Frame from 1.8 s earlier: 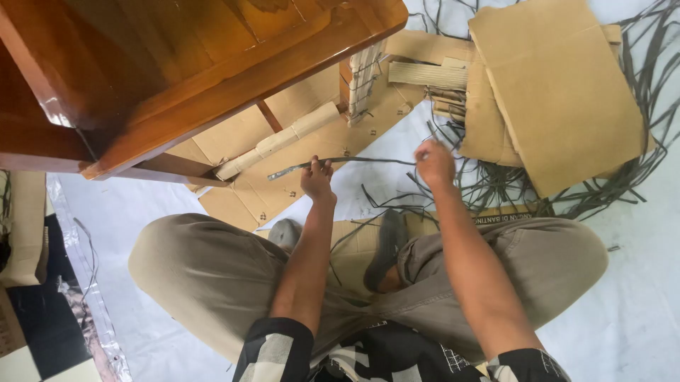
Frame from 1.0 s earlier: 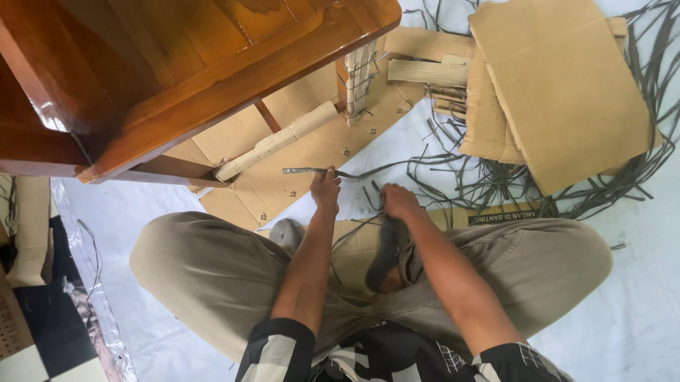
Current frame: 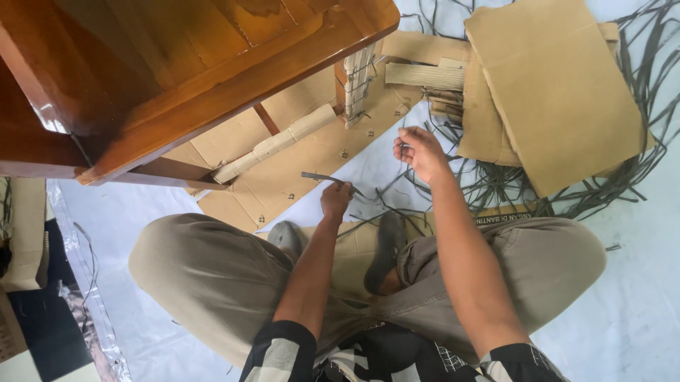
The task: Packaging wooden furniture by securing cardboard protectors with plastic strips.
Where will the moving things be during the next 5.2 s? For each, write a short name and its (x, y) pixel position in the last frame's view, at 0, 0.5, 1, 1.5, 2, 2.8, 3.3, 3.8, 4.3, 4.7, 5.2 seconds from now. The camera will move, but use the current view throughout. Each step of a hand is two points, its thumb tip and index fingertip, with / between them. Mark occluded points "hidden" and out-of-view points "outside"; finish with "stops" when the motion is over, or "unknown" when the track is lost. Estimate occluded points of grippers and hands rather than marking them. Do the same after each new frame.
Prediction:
black plastic tying strip: (351, 188) (373, 151) (343, 143) (348, 143) (337, 147) (328, 149) (328, 130) (327, 119) (319, 114) stops
left hand: (350, 186)/(350, 187) (346, 167)/(344, 177) (335, 132)/(336, 134) (309, 132)/(303, 104) (312, 128)/(308, 117) (313, 107)/(310, 113) (311, 108)/(305, 117) (313, 112)/(308, 115) (308, 110)/(309, 111) stops
right hand: (399, 131)/(402, 132) (378, 132)/(379, 133) (347, 147)/(353, 150) (356, 149)/(357, 151) (340, 149)/(340, 149) (323, 108)/(328, 121) (326, 123)/(326, 129) (325, 114)/(325, 121) (323, 101)/(323, 106) (318, 91)/(317, 98) (316, 85)/(313, 94)

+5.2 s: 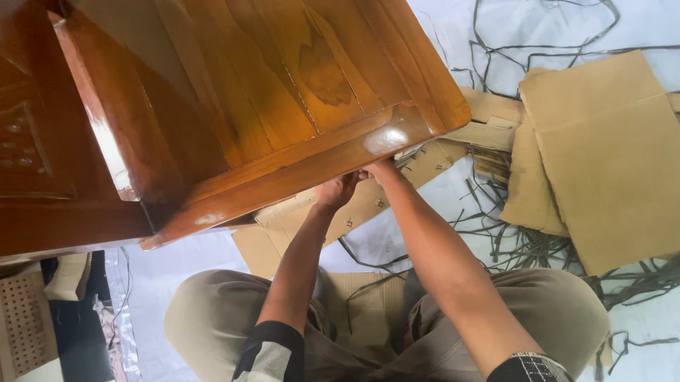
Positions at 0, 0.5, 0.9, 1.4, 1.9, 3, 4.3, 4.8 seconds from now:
black plastic tying strip: (358, 175) (363, 173) (363, 173) (363, 174) (362, 181) (362, 188) (366, 183) (360, 181)
left hand: (355, 171)/(354, 171) (349, 169)/(348, 166) (349, 170)/(350, 166) (350, 166)/(348, 167) (339, 164)/(344, 161) (364, 185)/(365, 179) (364, 188)/(367, 182) (362, 183)/(363, 176)
right hand: (362, 149)/(357, 154) (386, 165)/(372, 172) (358, 183)/(366, 167) (363, 183)/(361, 180) (363, 188)/(361, 191) (370, 200)/(363, 192) (368, 186)/(369, 185) (363, 189)/(362, 186)

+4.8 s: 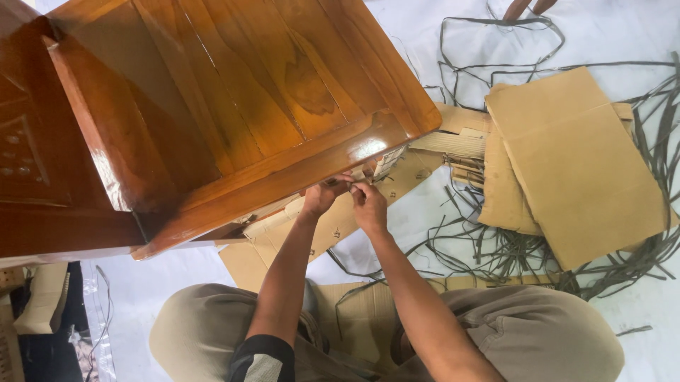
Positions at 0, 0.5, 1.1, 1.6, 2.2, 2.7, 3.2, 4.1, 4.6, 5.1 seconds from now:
left hand: (352, 185)/(353, 179) (355, 186)/(350, 183) (343, 179)/(344, 179) (330, 173)/(344, 164) (331, 174)/(333, 173) (352, 184)/(349, 180) (351, 182)/(347, 184) (352, 187)/(349, 181) (351, 183)/(344, 183) (352, 186)/(344, 184)

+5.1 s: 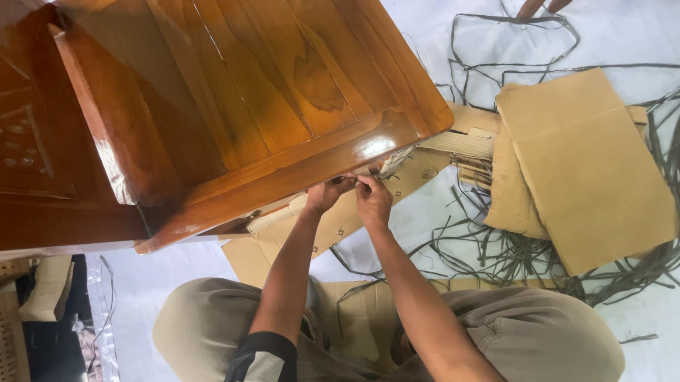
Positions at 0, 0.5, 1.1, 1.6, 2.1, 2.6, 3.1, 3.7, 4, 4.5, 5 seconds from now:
left hand: (358, 184)/(350, 182) (356, 182)/(348, 184) (355, 189)/(354, 186) (352, 180)/(345, 180) (340, 171)/(346, 170) (341, 171)/(346, 171) (353, 174)/(348, 178) (353, 176)/(346, 179) (348, 171)/(346, 174) (362, 194)/(361, 195) (380, 270)/(380, 265)
right hand: (357, 184)/(356, 178) (358, 187)/(356, 180) (361, 182)/(362, 184) (362, 180)/(366, 186) (361, 191)/(360, 195) (369, 185)/(370, 189) (357, 184)/(362, 186) (360, 196)/(363, 196) (367, 206)/(377, 201) (391, 236)/(393, 232) (398, 258)/(400, 248)

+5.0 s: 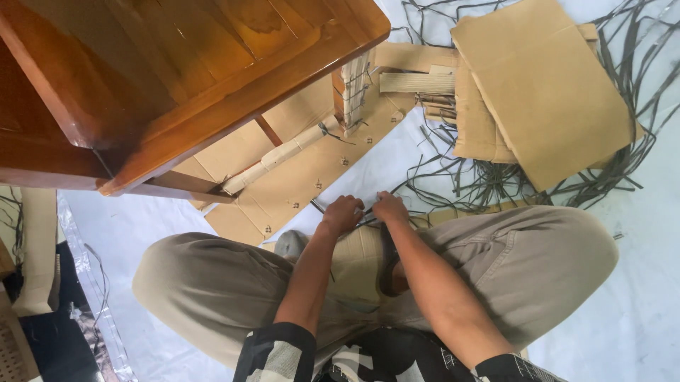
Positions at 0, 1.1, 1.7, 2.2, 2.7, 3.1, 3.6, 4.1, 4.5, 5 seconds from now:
black plastic tying strip: (364, 215) (357, 201) (342, 168) (315, 173) (313, 162) (309, 158) (308, 149) (300, 154) stops
long black plastic strip: (331, 213) (361, 157) (345, 144) stops
left hand: (361, 213)/(361, 210) (360, 203)/(362, 193) (348, 172)/(348, 174) (307, 161)/(306, 164) (305, 152)/(303, 153) (304, 150)/(301, 148) (290, 143)/(290, 135) (293, 139)/(283, 139) (293, 140)/(289, 143) (288, 132)/(282, 141)
right hand: (377, 202)/(379, 194) (404, 183)/(402, 177) (349, 181)/(348, 177) (326, 183)/(327, 185) (316, 175)/(320, 174) (315, 163)/(317, 168) (315, 155)/(316, 157) (301, 145)/(301, 141) (301, 147)/(303, 143) (303, 155)/(302, 150)

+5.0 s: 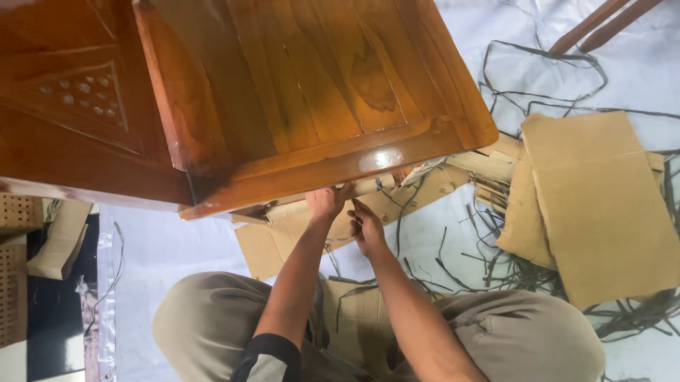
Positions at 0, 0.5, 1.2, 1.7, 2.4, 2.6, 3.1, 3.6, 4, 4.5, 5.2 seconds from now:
black plastic tying strip: (352, 207) (355, 210) (354, 207) (356, 207) (355, 203) (353, 194) (350, 185) (350, 186) (347, 186) (349, 191) (351, 194)
left hand: (352, 183)/(341, 187) (345, 182)/(342, 186) (351, 203)/(344, 183) (346, 194)/(350, 191) (349, 191)/(350, 188) stops
right hand: (357, 208)/(355, 200) (354, 213)/(352, 211) (357, 210)/(353, 207) (361, 211)/(358, 212) (358, 209)/(357, 214) (352, 190)/(353, 196) (356, 176)/(352, 180) (354, 176)/(350, 177) (351, 173)/(356, 175) (351, 194)/(350, 199) (350, 201)/(359, 184)

